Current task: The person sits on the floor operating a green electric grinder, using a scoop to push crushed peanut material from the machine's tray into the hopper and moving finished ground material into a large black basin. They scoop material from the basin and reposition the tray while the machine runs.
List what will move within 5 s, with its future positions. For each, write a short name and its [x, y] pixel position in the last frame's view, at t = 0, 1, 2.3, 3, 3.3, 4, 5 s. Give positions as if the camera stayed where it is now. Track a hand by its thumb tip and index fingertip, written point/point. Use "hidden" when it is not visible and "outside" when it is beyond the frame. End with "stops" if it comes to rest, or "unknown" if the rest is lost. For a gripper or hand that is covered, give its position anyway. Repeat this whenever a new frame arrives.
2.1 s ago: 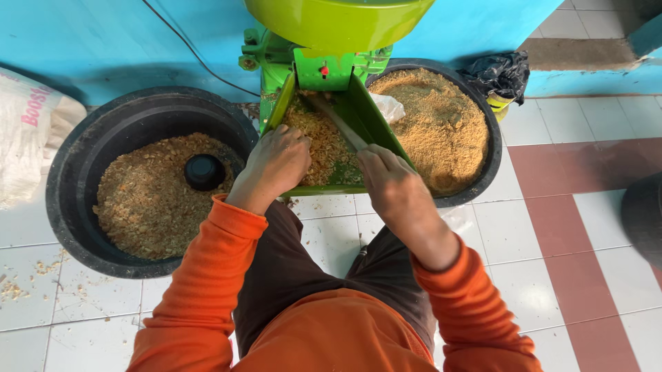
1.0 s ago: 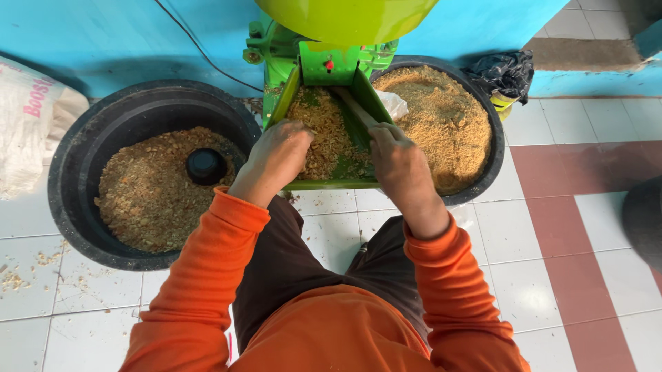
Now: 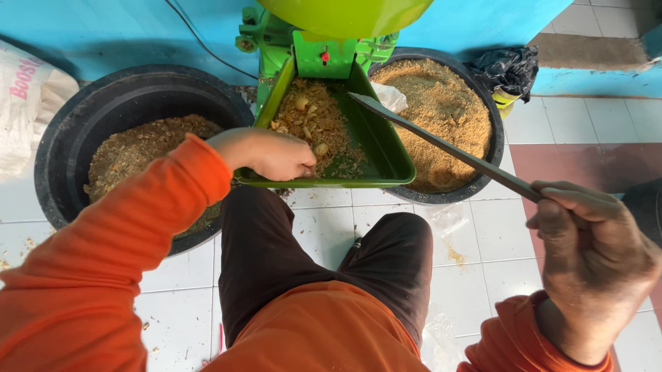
wooden spatula: [460, 155] [477, 165] [256, 62] [242, 52] [234, 64] [288, 61] [370, 127]
left hand: [307, 176]/[309, 179] [331, 138]/[337, 136] [284, 86]/[278, 87] [271, 85]/[267, 85] [259, 81]/[257, 84] [305, 100]/[300, 98] [305, 142]/[299, 141]
right hand: [547, 200]/[551, 196] [589, 228]/[591, 229] [332, 151]/[314, 175] [318, 134]/[313, 131] [323, 165]/[302, 161] [344, 122]/[342, 107] [392, 130]/[416, 131]

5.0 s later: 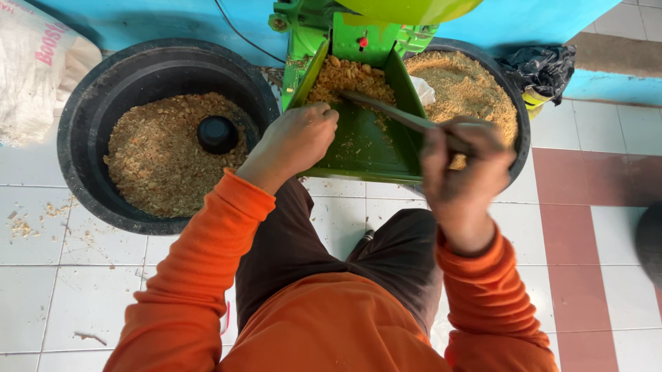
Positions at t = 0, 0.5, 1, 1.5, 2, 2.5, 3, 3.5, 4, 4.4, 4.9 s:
wooden spatula: [407, 120] [403, 122] [382, 111] [375, 127] [374, 113] [417, 137] [401, 115] [426, 141] [408, 127] [425, 149] [398, 151]
left hand: [331, 130]/[325, 128] [333, 136]/[327, 132] [333, 134]/[328, 130] [333, 134]/[330, 130] [332, 137]/[330, 132] [336, 140]/[330, 137] [333, 141]/[329, 138] [334, 142]/[330, 138] [333, 141]/[330, 138] [333, 144]/[322, 145] [334, 143]/[321, 146]
right hand: [430, 125]/[457, 128] [413, 136]/[437, 144] [401, 133]/[425, 136] [383, 150]/[403, 155] [383, 146]/[395, 148] [437, 169]/[456, 172] [417, 143]/[432, 147] [456, 173]/[472, 174] [418, 150]/[431, 152] [454, 178]/[473, 182] [425, 190]/[442, 195]

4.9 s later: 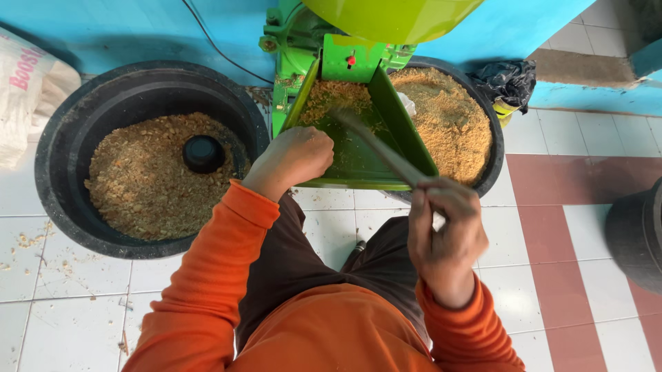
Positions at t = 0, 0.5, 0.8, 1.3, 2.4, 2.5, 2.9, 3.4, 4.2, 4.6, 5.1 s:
wooden spatula: [393, 158] [377, 142] [388, 135] [420, 155] [400, 130] [390, 123] [401, 160] [379, 121] [414, 145] [399, 127] [404, 135]
left hand: [326, 156]/[313, 159] [333, 159]/[317, 163] [333, 159]/[317, 162] [332, 159]/[317, 162] [333, 161]/[319, 162] [331, 162]/[318, 162] [331, 159]/[320, 161] [329, 157]/[320, 156] [326, 145]/[327, 141] stops
right hand: [420, 194]/[437, 197] [388, 169]/[402, 168] [406, 162]/[415, 159] [452, 187]/[465, 183] [420, 161]/[429, 158] [406, 153]/[415, 149] [436, 189]/[450, 186] [381, 145]/[390, 141] [449, 176]/[461, 175] [420, 153]/[430, 150] [429, 173]/[438, 170]

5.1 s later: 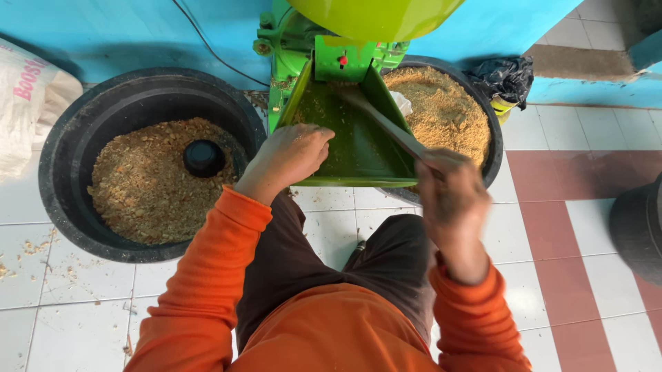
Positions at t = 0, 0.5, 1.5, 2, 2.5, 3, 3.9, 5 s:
wooden spatula: [397, 133] [386, 131] [414, 126] [408, 139] [376, 120] [384, 131] [420, 128] [367, 144]
left hand: [324, 147]/[323, 142] [323, 147]/[325, 142] [320, 130]/[324, 112] [308, 120]/[309, 84] [308, 134]/[321, 111] [310, 138]/[321, 119] [303, 108]/[300, 72] [171, 176]/[155, 150]
right hand: [423, 169]/[431, 167] [408, 160]/[417, 156] [482, 155]/[487, 157] [488, 156]/[491, 163] [392, 146]/[398, 142] [407, 159]/[412, 154] [485, 155]/[485, 155] [390, 148]/[400, 147]

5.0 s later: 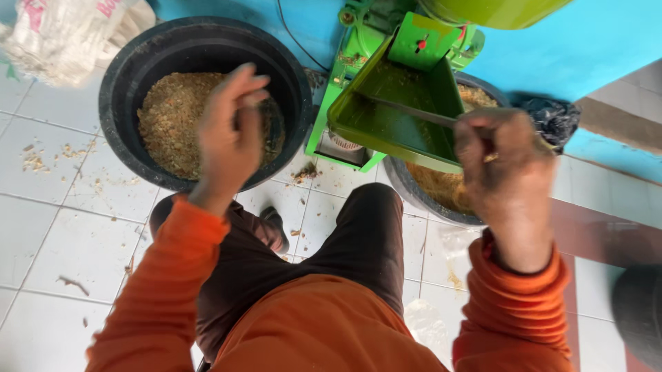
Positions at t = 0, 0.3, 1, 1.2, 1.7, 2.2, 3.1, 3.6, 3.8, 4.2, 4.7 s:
wooden spatula: [429, 117] [463, 106] [428, 97] [428, 97] hidden hidden hidden hidden hidden hidden hidden
small black bowl with red inside: [245, 115] [245, 115] [245, 115] [245, 115] [245, 115] [245, 110] [222, 70] [222, 99] [209, 74] [209, 96] [196, 60]
left hand: [248, 96]/[247, 65] [227, 132]/[219, 106] [166, 143]/[145, 120] [167, 127]/[151, 115] [257, 132]/[239, 121] [252, 123]/[242, 119] [239, 118]/[232, 115] [248, 117]/[242, 114] [231, 131]/[231, 133] [245, 136]/[236, 135] [258, 137]/[246, 135]
right hand: [457, 119]/[466, 119] [507, 125]/[508, 121] [520, 193]/[529, 184] [388, 217]/[392, 213] [261, 115]/[259, 132] [264, 98]/[251, 114] [238, 90]/[228, 55] [231, 120]/[216, 86] [222, 103]/[198, 66] [226, 119]/[195, 94] [195, 69]/[172, 46]

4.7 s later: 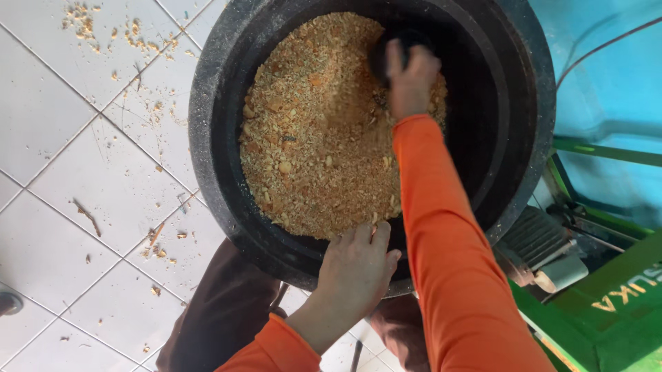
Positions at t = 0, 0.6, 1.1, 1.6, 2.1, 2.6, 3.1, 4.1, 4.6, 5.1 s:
small black bowl with red inside: [401, 57] [427, 111] [377, 177] [351, 168] [397, 187] [418, 177] [418, 177] [418, 177] [422, 168] [373, 168]
left hand: [396, 258]/[381, 230] [403, 269]/[392, 239] [405, 283]/[398, 250] [408, 279]/[406, 245] [414, 314]/[419, 279] [419, 305]/[419, 281] [416, 308]/[420, 275] [400, 287]/[404, 266] [395, 281]/[400, 252] [387, 280]/[391, 248]
right hand: [382, 38]/outside [422, 125]/[408, 85] [372, 188]/[395, 139] [342, 183]/[339, 139] [387, 193]/[400, 156] [302, 220]/[311, 204] [314, 216]/[318, 202] [409, 159]/[412, 148] [423, 146]/[455, 103] [381, 156]/[395, 128]

